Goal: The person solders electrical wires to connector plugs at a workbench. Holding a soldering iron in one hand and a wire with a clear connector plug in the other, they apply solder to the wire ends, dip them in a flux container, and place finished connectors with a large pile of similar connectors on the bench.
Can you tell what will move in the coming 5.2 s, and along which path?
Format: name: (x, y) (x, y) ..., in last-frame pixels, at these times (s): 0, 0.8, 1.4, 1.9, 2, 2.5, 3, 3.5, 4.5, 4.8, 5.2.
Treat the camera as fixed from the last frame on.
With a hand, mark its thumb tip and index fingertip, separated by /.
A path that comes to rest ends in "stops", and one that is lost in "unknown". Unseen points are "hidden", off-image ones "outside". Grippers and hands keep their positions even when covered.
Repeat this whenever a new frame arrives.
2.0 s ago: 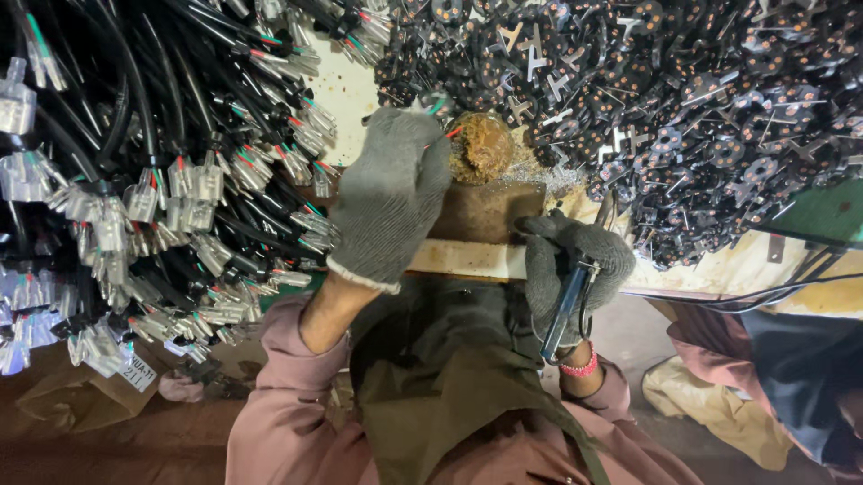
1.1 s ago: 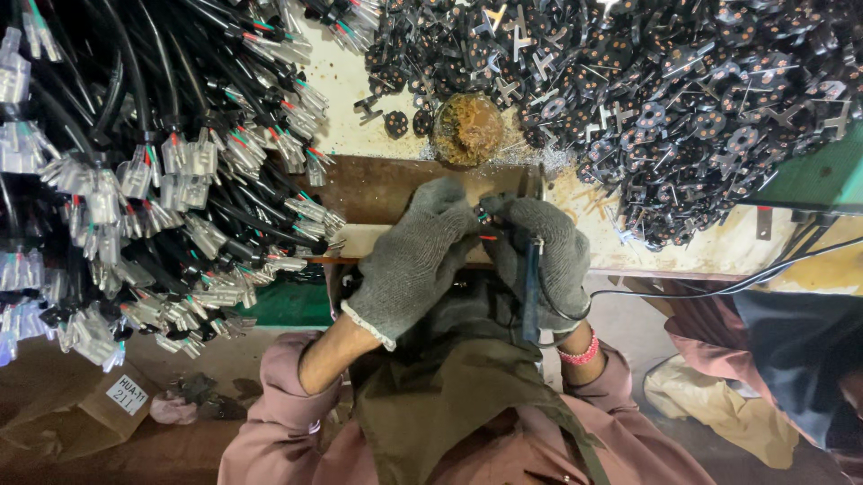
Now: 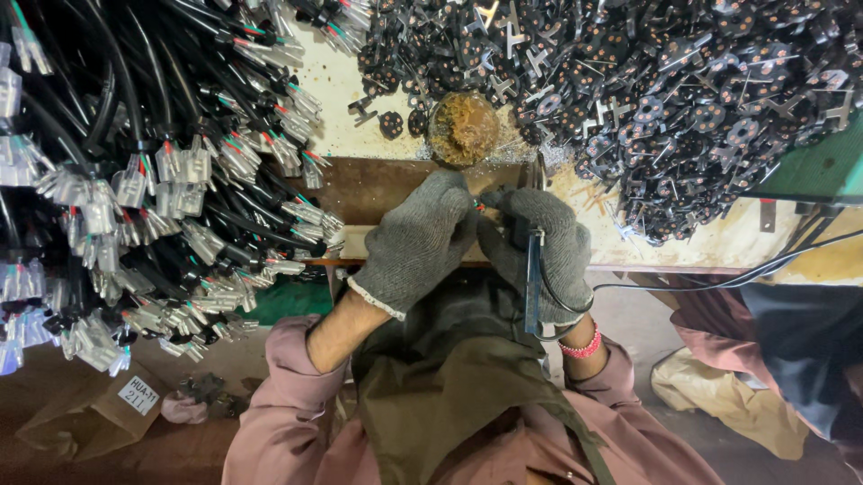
blue-handled soldering iron: (535, 249) (533, 286) (537, 279) (532, 284) (528, 288) (533, 282) (539, 285) (607, 293) (559, 248) (570, 234) (572, 232)
black cable with attached contact disc: (479, 206) (478, 207) (478, 208) (479, 208) (478, 210) (479, 208) (481, 207) (462, 202) (444, 196) stops
black contact disc with copper rivets: hidden hidden hidden hidden hidden hidden hidden hidden (532, 173) (536, 179) (541, 189)
left hand: (470, 221)/(464, 208) (475, 225)/(468, 207) (478, 218)/(471, 206) (477, 220)/(470, 205) (477, 223)/(470, 205) (475, 223)/(467, 207) (477, 227)/(468, 211) (457, 211)/(447, 208) (439, 204)/(430, 208) stops
right hand: (485, 232)/(500, 203) (497, 275)/(513, 251) (503, 272)/(516, 245) (500, 272)/(513, 251) (499, 274)/(510, 253) (497, 274)/(509, 247) (501, 276)/(512, 249) (563, 255)/(575, 241) (513, 215)/(552, 200) (521, 199)/(541, 184) (527, 198)/(542, 186)

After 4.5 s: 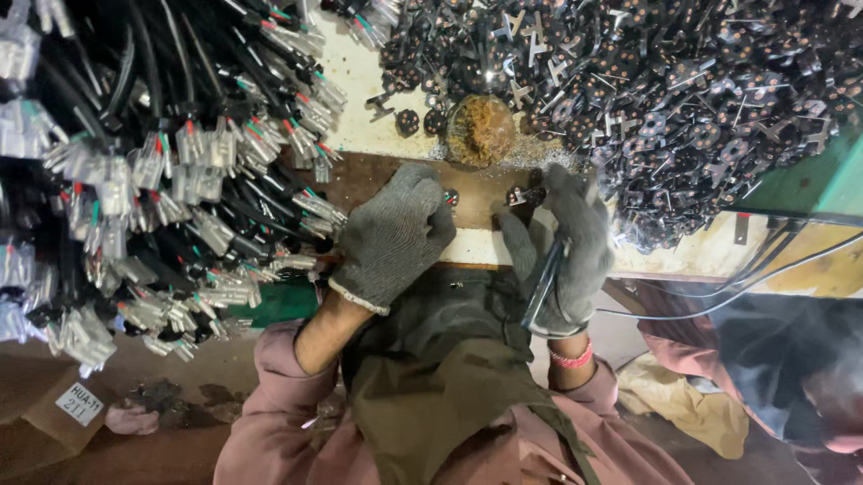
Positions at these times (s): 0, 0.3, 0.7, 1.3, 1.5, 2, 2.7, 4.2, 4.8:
blue-handled soldering iron: (557, 253) (567, 240) (568, 238) (616, 274) (553, 236) (498, 268) (583, 275) (582, 236) (575, 236)
black contact disc with metal tab: (520, 197) (521, 192) (523, 185) stops
black contact disc with copper rivets: (538, 179) (541, 186) (546, 195) (552, 207) (552, 207) (552, 207) hidden hidden hidden
left hand: (442, 206)/(433, 209) (441, 203)/(433, 206) (439, 205)/(431, 208) (439, 203)/(434, 203) (440, 206)/(434, 209) (443, 211)/(434, 208) (435, 217)/(433, 214) (449, 150)/(451, 124) (355, 236)/(350, 192)
right hand: (513, 220)/(553, 206) (520, 205)/(542, 192) (525, 204)/(542, 193) (575, 202)/(607, 201) (532, 200)/(543, 190) (496, 245)/(486, 219) (547, 228)/(561, 220) (554, 208)/(536, 209) (559, 208)/(549, 201)

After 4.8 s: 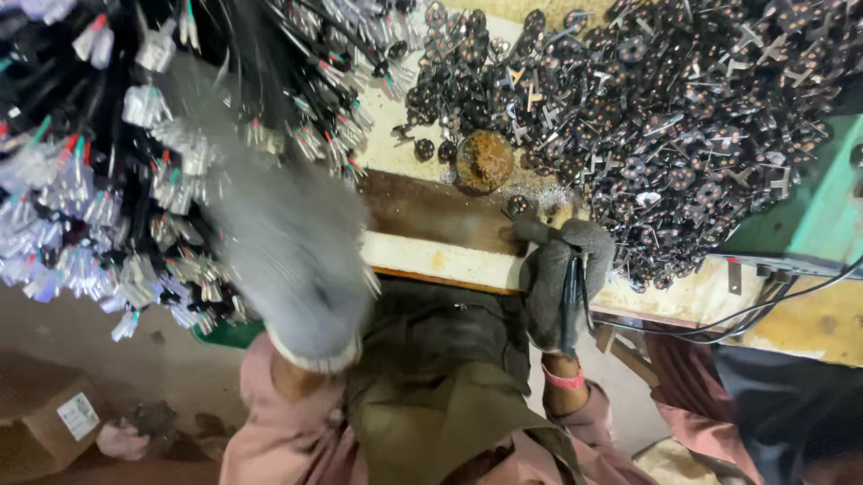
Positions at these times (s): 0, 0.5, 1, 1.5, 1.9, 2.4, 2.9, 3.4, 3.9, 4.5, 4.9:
blue-handled soldering iron: (573, 273) (589, 310) (566, 318) (560, 319) (557, 301) (531, 318) (564, 320) (560, 304) (575, 296) (528, 290) (538, 335)
black cable with red, green and white wires: (243, 94) (461, 279) (483, 269) (486, 268) (487, 278) (471, 269) (485, 290) (486, 284) (454, 215) (456, 239) (473, 237)
black contact disc with metal tab: (518, 206) (518, 206) (518, 206) (518, 206) (518, 206) (518, 206) (518, 206) (518, 206) (518, 206) (491, 230) (487, 237)
left hand: (371, 239)/(372, 201) (417, 303)/(434, 276) (469, 281)/(469, 271) (471, 280)/(475, 262) (468, 281)/(469, 271) (468, 282)/(472, 268) (469, 293)/(470, 288) (476, 287)/(476, 284) (456, 229)/(449, 220) (456, 243)/(453, 235) (471, 250)/(466, 246)
right hand: (558, 245)/(551, 240) (548, 280)/(567, 263) (531, 281)/(561, 266) (507, 286)/(542, 274) (502, 279)/(545, 259) (483, 296)/(516, 273) (509, 278)/(531, 281) (510, 284)/(546, 265) (529, 263)/(556, 247) (494, 259)/(509, 236) (506, 299)/(524, 275)

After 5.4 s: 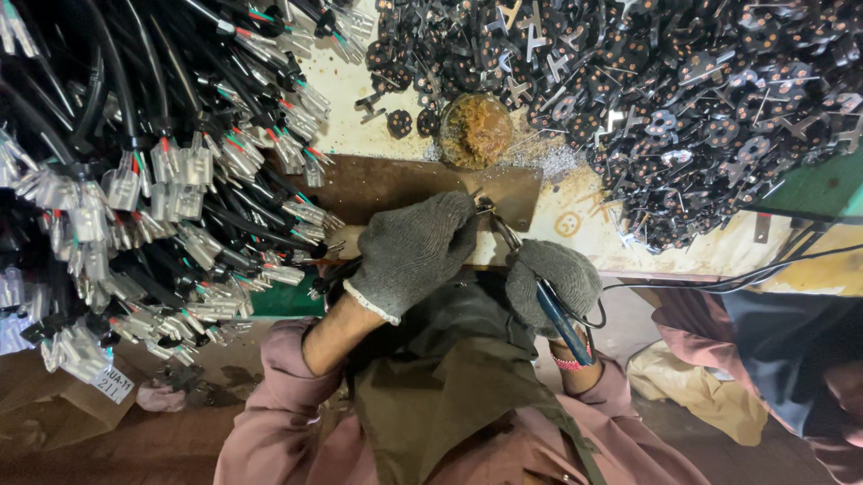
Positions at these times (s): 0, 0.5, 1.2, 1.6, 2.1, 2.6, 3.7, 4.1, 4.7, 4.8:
blue-handled soldering iron: (543, 290) (533, 292) (542, 283) (543, 287) (536, 285) (538, 290) (581, 298) (558, 260) (523, 276) (540, 280)
black cable with red, green and white wires: (472, 209) (475, 210) (479, 208) (479, 209) (481, 210) (479, 211) (473, 218) (480, 217) (466, 229) (467, 230)
left hand: (471, 222)/(464, 216) (481, 232)/(468, 224) (483, 234)/(479, 209) (479, 234)/(478, 212) (480, 234)/(477, 218) (478, 235)/(475, 221) (469, 229)/(466, 216) (482, 236)/(476, 217) (470, 244)/(464, 217) (469, 243)/(467, 210)
right hand: (507, 269)/(523, 244) (503, 273)/(517, 248) (503, 270)/(519, 248) (502, 271)/(516, 249) (502, 272)/(515, 250) (503, 279)/(515, 255) (543, 258)/(561, 246) (525, 229)/(548, 215) (484, 260)/(495, 237) (488, 258)/(508, 235)

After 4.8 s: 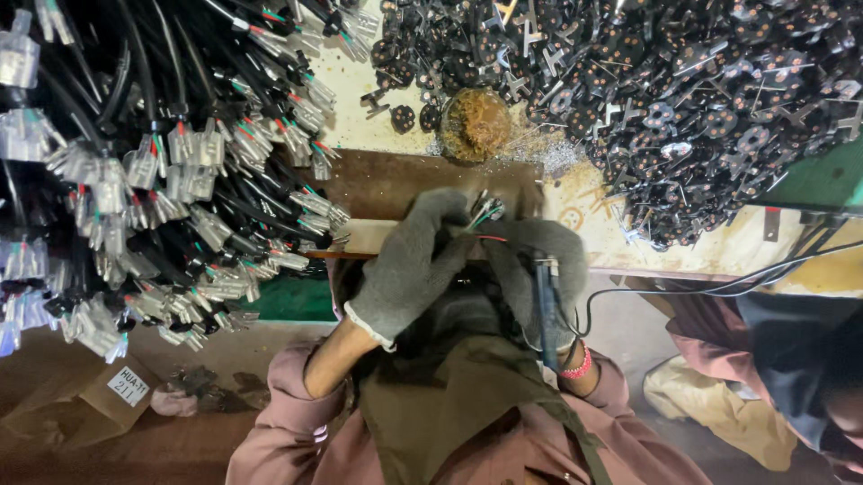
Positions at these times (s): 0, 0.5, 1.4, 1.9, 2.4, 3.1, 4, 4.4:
blue-handled soldering iron: (545, 279) (563, 270) (548, 278) (552, 274) (557, 261) (562, 270) (577, 276) (533, 264)
black cable with red, green and white wires: (472, 228) (477, 233) (481, 220) (482, 214) (486, 213) (486, 235) (418, 142) (477, 240)
black contact disc with metal tab: (491, 207) (480, 206) (487, 206) (491, 201) (495, 201) (488, 213) (409, 119) (480, 215)
left hand: (473, 240)/(470, 207) (475, 245)/(475, 233) (478, 250)/(473, 236) (478, 252)/(480, 225) (477, 256)/(481, 224) (486, 256)/(484, 242) (432, 176)/(428, 166) (475, 259)/(471, 246)
right hand: (493, 257)/(513, 234) (501, 250)/(538, 226) (519, 266)/(528, 244) (534, 258)/(544, 228) (523, 241)/(539, 203) (526, 256)/(537, 241) (542, 247)/(555, 238) (496, 248)/(509, 222)

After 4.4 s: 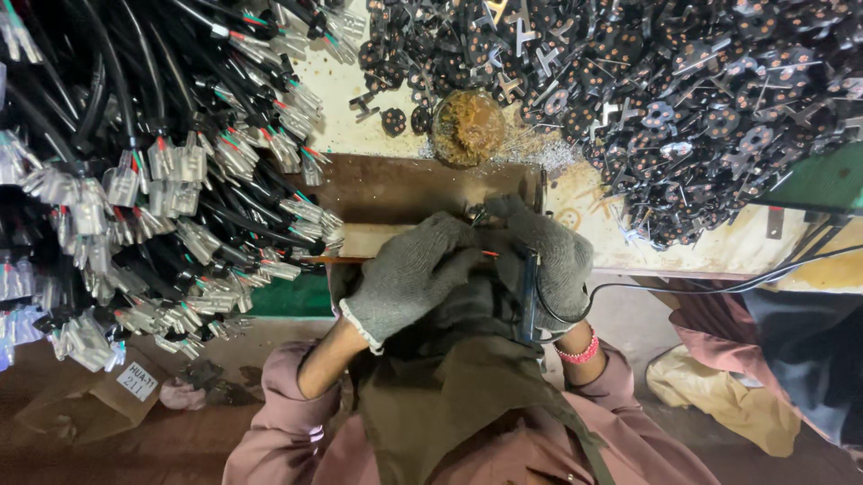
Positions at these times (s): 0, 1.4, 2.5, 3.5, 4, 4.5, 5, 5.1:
blue-handled soldering iron: (531, 263) (537, 247) (538, 284) (540, 287) (539, 287) (573, 278) (586, 201) (575, 197)
black cable with red, green and white wires: (475, 240) (483, 213) (481, 211) (482, 212) (482, 214) (484, 212) (448, 207) (448, 206)
black contact disc with metal tab: (477, 214) (490, 209) (485, 206) (486, 208) (486, 209) (488, 206) (454, 203) (453, 201)
left hand: (472, 260)/(468, 246) (473, 224)/(468, 213) (476, 228)/(473, 215) (478, 234)/(476, 216) (479, 242)/(474, 219) (476, 228)/(476, 212) (444, 220)/(441, 209) (442, 218)/(441, 207)
right hand: (494, 247)/(507, 221) (491, 230)/(521, 206) (507, 274)/(520, 248) (512, 272)/(519, 247) (511, 280)/(520, 252) (541, 260)/(553, 241) (551, 156)/(572, 144) (540, 158)/(557, 147)

